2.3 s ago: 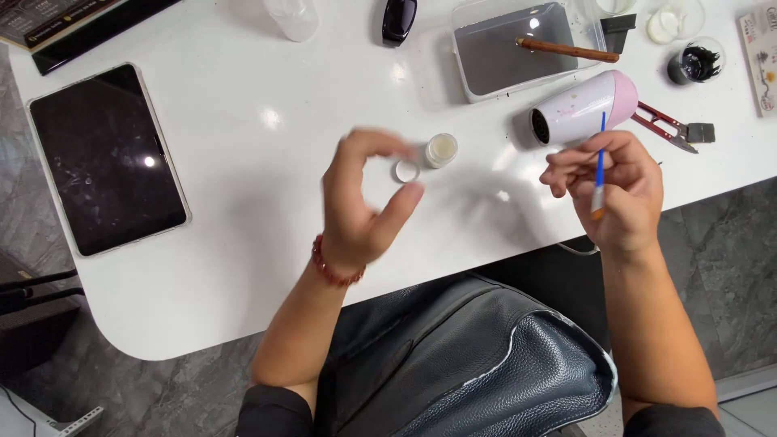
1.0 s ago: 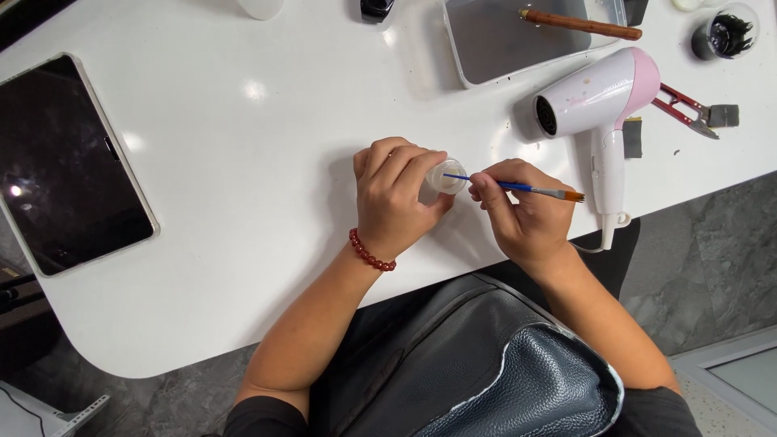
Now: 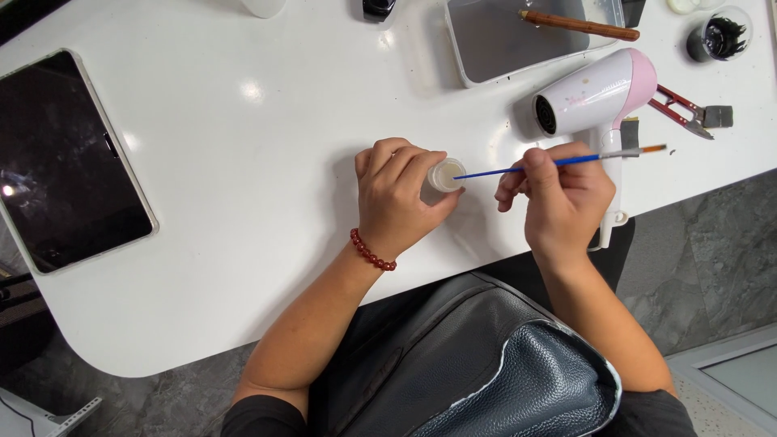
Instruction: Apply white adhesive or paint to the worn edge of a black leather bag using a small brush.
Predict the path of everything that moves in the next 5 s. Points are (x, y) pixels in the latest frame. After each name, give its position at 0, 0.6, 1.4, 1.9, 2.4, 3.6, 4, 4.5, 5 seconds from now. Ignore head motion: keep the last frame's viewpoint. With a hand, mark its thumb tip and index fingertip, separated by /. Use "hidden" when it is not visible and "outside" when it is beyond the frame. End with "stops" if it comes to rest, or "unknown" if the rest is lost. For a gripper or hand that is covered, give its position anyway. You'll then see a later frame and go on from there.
small blue paintbrush: (561, 163) (681, 262) (711, 303) (705, 303) (707, 303) (703, 319) (704, 327) (699, 333) (692, 331)
small jar of white paste: (446, 176) (493, 162) stops
black leather bag: (467, 361) (467, 361) (479, 381) (494, 391) (489, 398) (467, 388) (463, 391) (462, 407) (460, 413)
left hand: (456, 187)/(444, 162) (488, 263)/(498, 235) (541, 322)/(551, 326) (589, 360)/(581, 344) (620, 330)/(572, 328) (542, 333)/(563, 354) (543, 315)/(541, 323) (545, 352)/(544, 350) (540, 353)/(538, 352)
right hand: (529, 157)/(527, 168) (735, 235)/(668, 269) (765, 303)/(682, 307) (761, 294)/(689, 302) (764, 296)/(694, 300) (744, 328)/(672, 328) (745, 335)/(667, 329) (736, 334)/(666, 337) (730, 328)/(658, 332)

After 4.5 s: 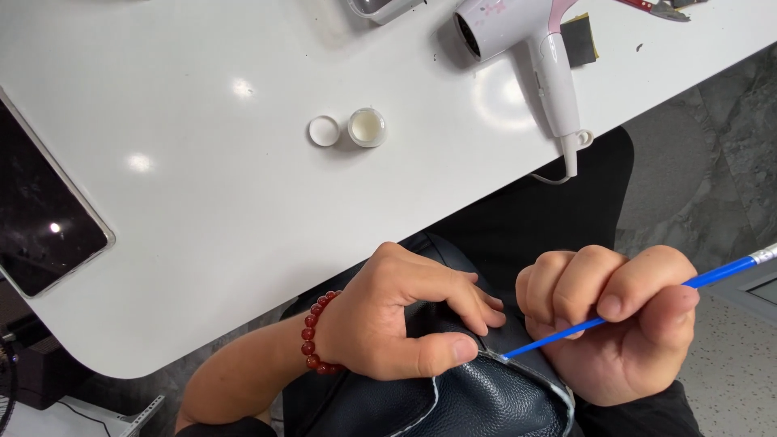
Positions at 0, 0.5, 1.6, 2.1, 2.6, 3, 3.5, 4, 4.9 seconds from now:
small blue paintbrush: (653, 297) (647, 294) (637, 274) (633, 272) (634, 272) (637, 275) (647, 289) (648, 294) (638, 288)
right hand: (696, 296)/(616, 304) (690, 289)/(609, 299) (651, 273)/(595, 298) (646, 271)/(593, 297) (645, 272)/(592, 296) (649, 274)/(594, 294) (665, 283)/(604, 300) (663, 294)/(601, 304) (653, 290)/(596, 302)

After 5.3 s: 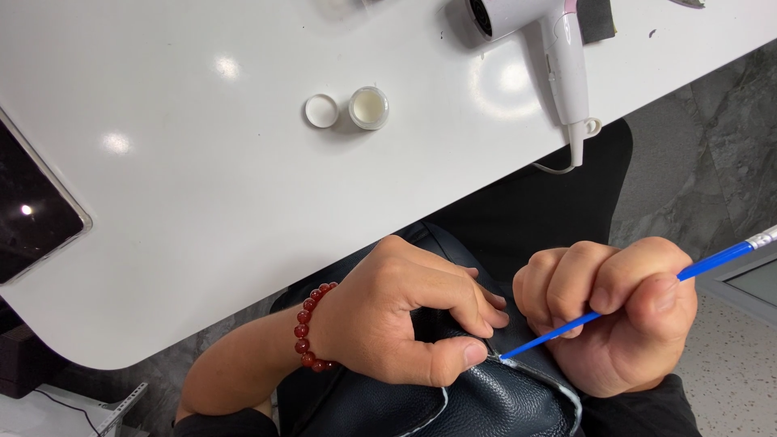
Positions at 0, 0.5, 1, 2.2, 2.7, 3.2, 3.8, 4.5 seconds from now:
right hand: (674, 287)/(610, 301) (686, 290)/(618, 300) (667, 271)/(613, 295) (662, 272)/(608, 296) (667, 275)/(611, 295) (661, 272)/(606, 295) (670, 283)/(610, 303) (668, 278)/(605, 300)

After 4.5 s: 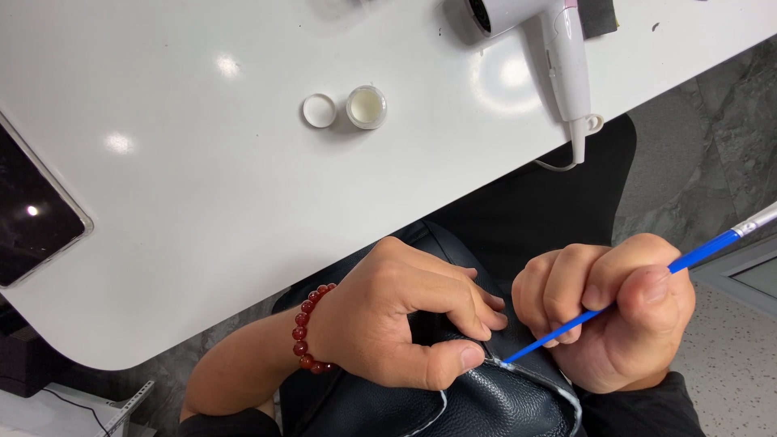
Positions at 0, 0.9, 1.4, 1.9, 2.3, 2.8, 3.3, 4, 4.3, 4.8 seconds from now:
small blue paintbrush: (653, 279) (664, 281) (660, 280) (644, 248) (535, 117) (418, 107) (516, 77) (688, 310) (678, 307) (666, 292)
black leather bag: (432, 392) (433, 392) (433, 392) (425, 390) (409, 385) (403, 379) (400, 378) (409, 376) (421, 370) (422, 369)
left hand: (466, 354)/(464, 343) (467, 356)/(466, 343) (464, 353)/(464, 341) (461, 349)/(463, 339) (448, 323)/(472, 335) (446, 328)/(476, 338) (441, 331)/(485, 330) (440, 322)/(477, 334) (443, 321)/(477, 336) unknown
right hand: (666, 277)/(603, 299) (676, 281)/(612, 303) (673, 279)/(607, 299) (666, 252)/(601, 279) (513, 103)/(504, 111) (378, 108)/(394, 111) (504, 66)/(493, 89) (734, 316)/(661, 292) (707, 327)/(634, 307) (704, 302)/(624, 301)

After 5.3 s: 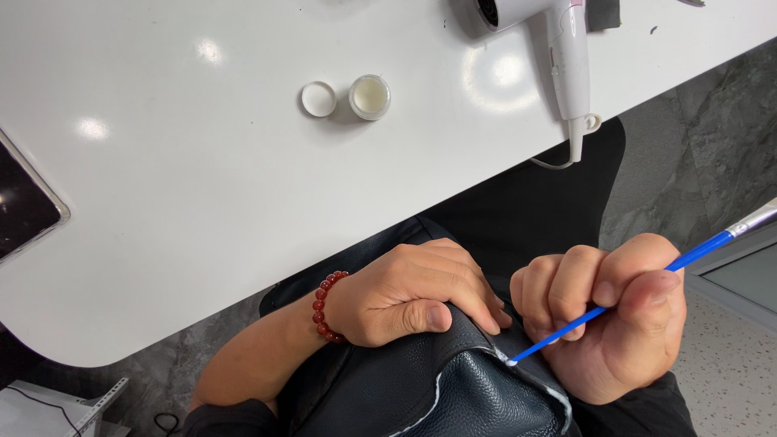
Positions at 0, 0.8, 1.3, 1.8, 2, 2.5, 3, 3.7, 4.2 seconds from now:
right hand: (681, 283)/(610, 294) (676, 283)/(607, 294) (677, 285)/(606, 294) (676, 284)/(606, 292) (675, 281)/(603, 291) (673, 282)/(605, 293) (668, 287)/(602, 297) (671, 286)/(605, 296) (659, 291)/(595, 299)

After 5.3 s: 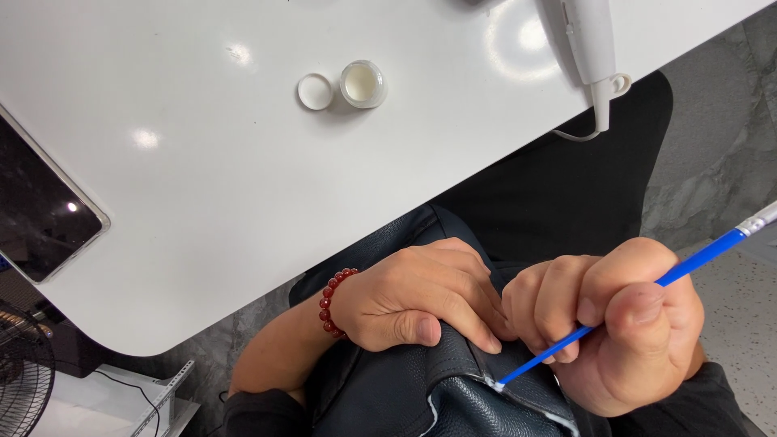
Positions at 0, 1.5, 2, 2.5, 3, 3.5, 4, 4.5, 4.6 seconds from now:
small blue paintbrush: (659, 284) (656, 281) (663, 286) (661, 286) (663, 292) (669, 305) (670, 306) (669, 311) (678, 312)
right hand: (663, 299)/(599, 315) (652, 294)/(589, 313) (666, 299)/(596, 313) (666, 303)/(593, 311) (659, 308)/(592, 315) (672, 322)/(604, 315) (662, 322)/(598, 322) (671, 326)/(605, 322) (677, 329)/(609, 324)

